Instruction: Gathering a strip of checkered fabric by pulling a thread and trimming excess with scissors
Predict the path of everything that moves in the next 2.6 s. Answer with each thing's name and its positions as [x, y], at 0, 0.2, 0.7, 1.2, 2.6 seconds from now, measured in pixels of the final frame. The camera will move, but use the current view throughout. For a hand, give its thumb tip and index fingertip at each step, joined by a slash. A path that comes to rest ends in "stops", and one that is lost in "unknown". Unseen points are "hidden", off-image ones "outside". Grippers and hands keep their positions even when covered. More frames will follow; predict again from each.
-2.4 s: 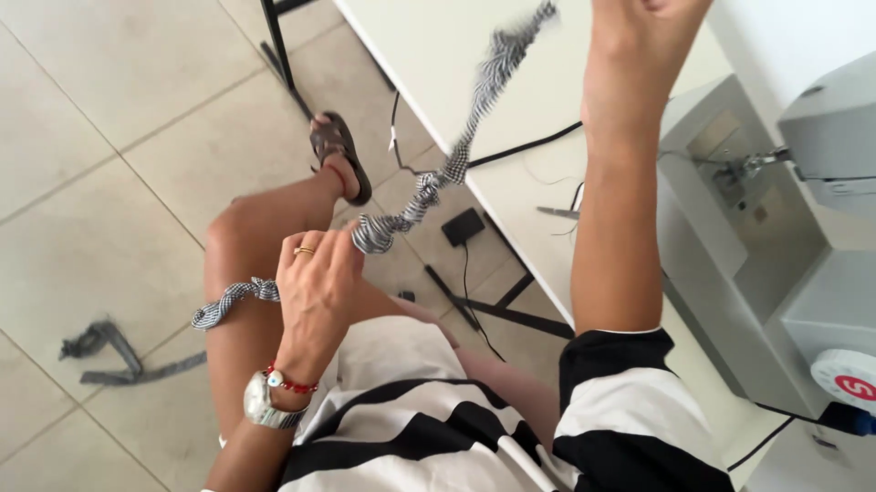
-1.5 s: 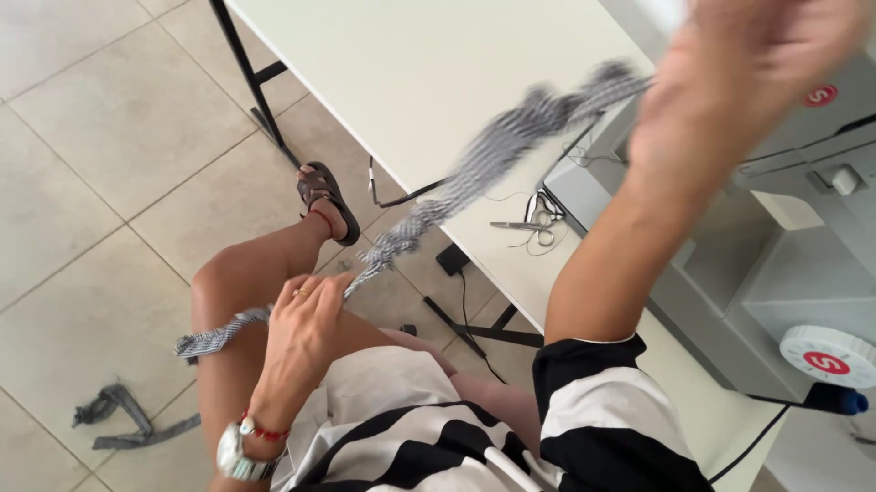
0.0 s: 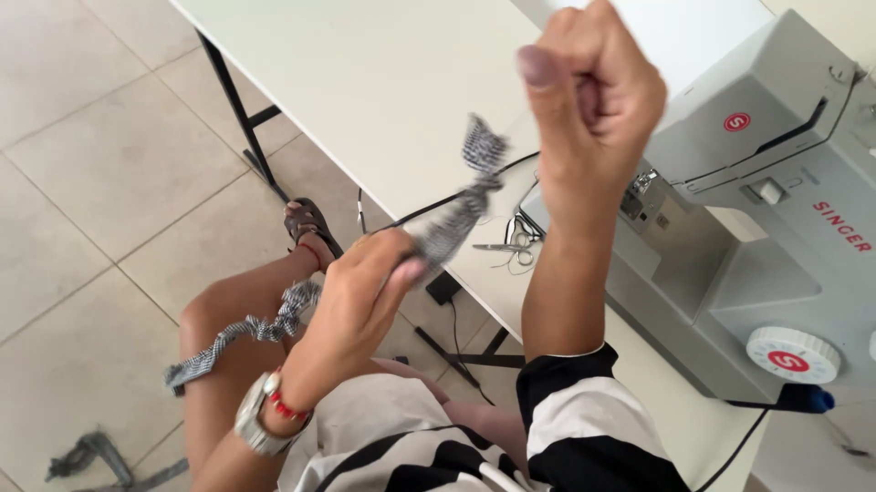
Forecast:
black-and-white checkered fabric strip: [435, 243] [431, 263] [289, 304] [260, 310] [300, 281]
left hand: [417, 264]/[404, 259] [403, 281]/[396, 296] [457, 193]/[442, 199] [413, 191]/[412, 198] [277, 349]/[260, 367]
right hand: [528, 50]/[564, 102] [581, 30]/[591, 66] [498, 69]/[547, 119] [407, 118]/[468, 147] [368, 154]/[396, 155]

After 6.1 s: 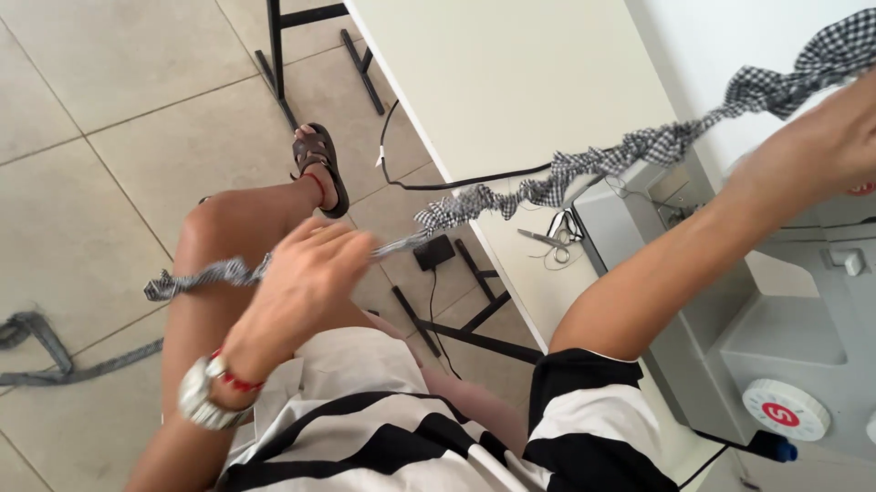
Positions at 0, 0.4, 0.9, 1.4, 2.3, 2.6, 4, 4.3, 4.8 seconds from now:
black-and-white checkered fabric strip: [504, 202] [494, 215] [428, 264] [442, 300] [379, 353] [447, 358] [256, 304] [247, 320] [242, 322]
left hand: [365, 249]/[362, 266] [456, 265]/[453, 206] [326, 332]/[329, 287] [368, 309]/[364, 311] [367, 316]/[408, 296] [419, 357]/[435, 351] [414, 302]/[411, 301] [390, 307]/[383, 275] [388, 286]/[399, 287]
right hand: outside/[862, 147] outside outside/[804, 95] outside/[847, 168] [622, 308]/[608, 283] [605, 301]/[585, 280] [439, 252]/[446, 274] [429, 250]/[437, 276] [418, 251]/[426, 271]

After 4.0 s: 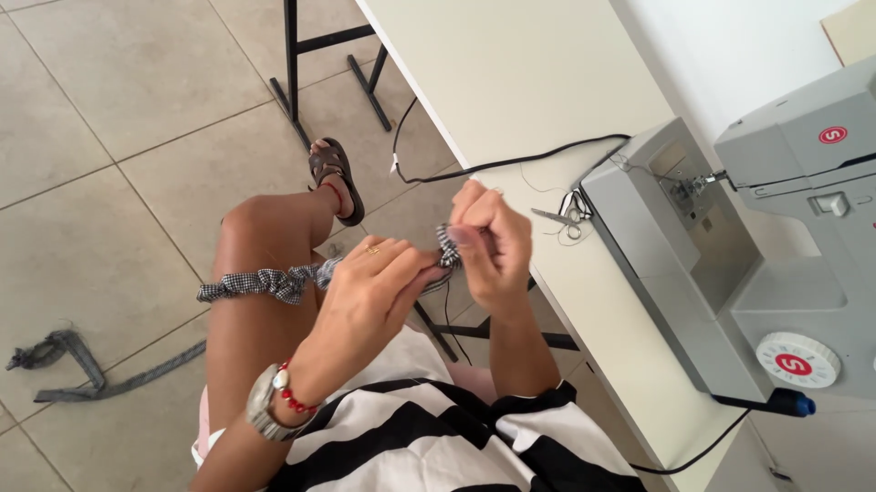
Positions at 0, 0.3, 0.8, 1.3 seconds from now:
black-and-white checkered fabric strip: [298, 280] [290, 295] [287, 295] [281, 288]
left hand: [439, 273]/[435, 274] [416, 282]/[408, 253] [413, 262]/[423, 263] [390, 282]/[394, 297]
right hand: [458, 226]/[465, 249] [449, 226]/[457, 252] [441, 222]/[448, 243] [476, 188]/[481, 219]

